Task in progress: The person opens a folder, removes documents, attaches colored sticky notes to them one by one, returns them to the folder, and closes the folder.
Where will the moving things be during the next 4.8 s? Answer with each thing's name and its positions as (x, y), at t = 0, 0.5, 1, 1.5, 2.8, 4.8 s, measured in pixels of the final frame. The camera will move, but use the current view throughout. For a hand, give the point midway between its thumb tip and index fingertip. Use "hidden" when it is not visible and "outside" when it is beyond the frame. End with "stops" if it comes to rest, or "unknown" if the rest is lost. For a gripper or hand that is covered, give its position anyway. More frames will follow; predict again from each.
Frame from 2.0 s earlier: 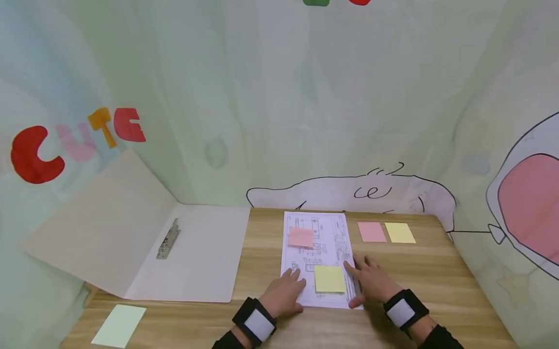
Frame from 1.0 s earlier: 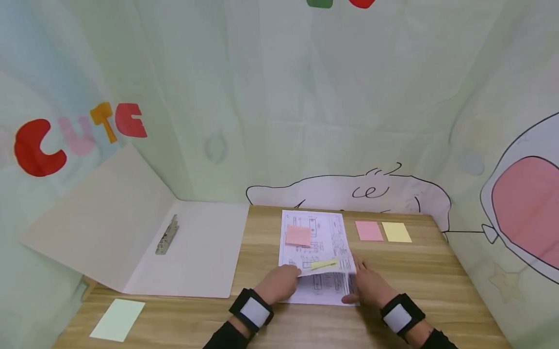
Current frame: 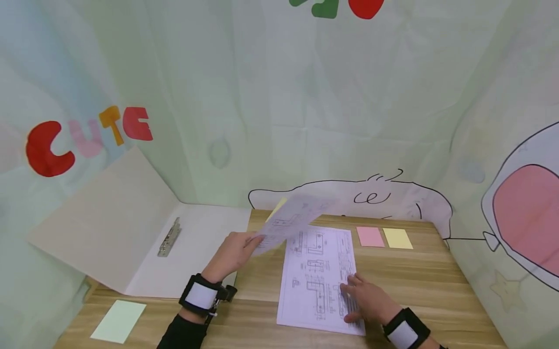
stapled technical drawing document: (319, 274) (320, 281) (321, 289) (323, 291) (324, 298) (329, 297)
left hand: (257, 236) (240, 222) (226, 220) (217, 227) (207, 239) unknown

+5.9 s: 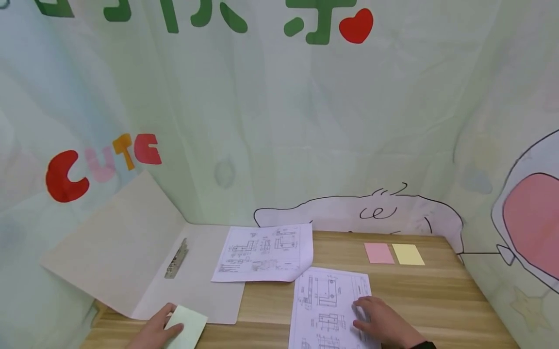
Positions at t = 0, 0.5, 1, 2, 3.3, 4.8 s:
green sticky note pad: (185, 328) (260, 307) (307, 292) (323, 283) (326, 286) (322, 295)
left hand: (176, 317) (249, 288) (294, 277) (314, 283) (311, 277) (304, 273)
right hand: (341, 312) (334, 300) (320, 292) (316, 287) (313, 287) (314, 293)

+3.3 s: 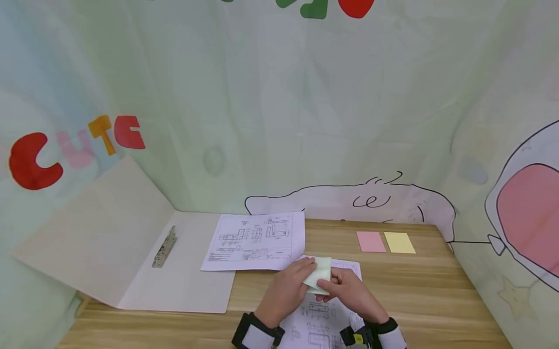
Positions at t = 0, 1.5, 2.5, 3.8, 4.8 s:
green sticky note pad: (318, 277) (313, 286) (313, 283) (321, 278) (368, 261)
single green sticky note: hidden (309, 268) (299, 259) (289, 253) (305, 282)
left hand: (302, 269) (296, 265) (286, 257) (276, 251) (295, 278)
right hand: (304, 278) (305, 284) (311, 286) (318, 281) (368, 263)

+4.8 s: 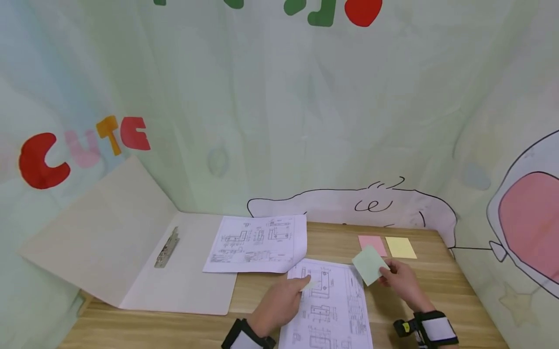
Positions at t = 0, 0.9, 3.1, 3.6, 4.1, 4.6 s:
green sticky note pad: (369, 265) (412, 246) (428, 249) stops
single green sticky note: (307, 285) (305, 292) (307, 297) (312, 297) (319, 298) (324, 301)
left hand: (297, 281) (293, 289) (294, 294) (296, 293) (301, 294) (305, 295)
right hand: (369, 267) (408, 252) (422, 259) (386, 258) (334, 280) (310, 287)

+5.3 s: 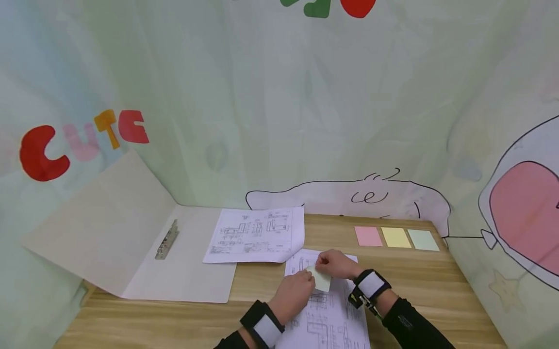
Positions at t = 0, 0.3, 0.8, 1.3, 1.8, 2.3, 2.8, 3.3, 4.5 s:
left hand: (298, 283) (298, 286) (297, 286) (297, 288) (297, 291) (299, 291) (299, 292) (297, 294) (268, 267)
right hand: (306, 266) (303, 265) (301, 266) (301, 267) (297, 266) (300, 265) (307, 267) (313, 267) (327, 291)

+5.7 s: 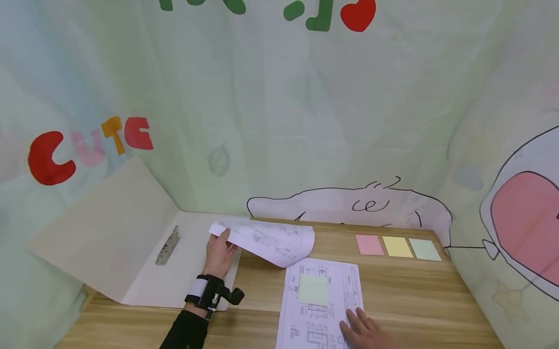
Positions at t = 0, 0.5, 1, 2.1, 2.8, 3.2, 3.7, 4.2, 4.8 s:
stapled technical drawing document: (320, 305) (319, 303) (315, 298) (323, 288) (322, 293) (320, 292) (321, 292) (320, 293) (318, 288)
left hand: (220, 226) (238, 229) (260, 245) (287, 304) (281, 322) (282, 315) (277, 289) (278, 287) (286, 283)
right hand: (329, 338) (327, 336) (325, 331) (333, 320) (349, 333) (342, 318) (344, 303) stops

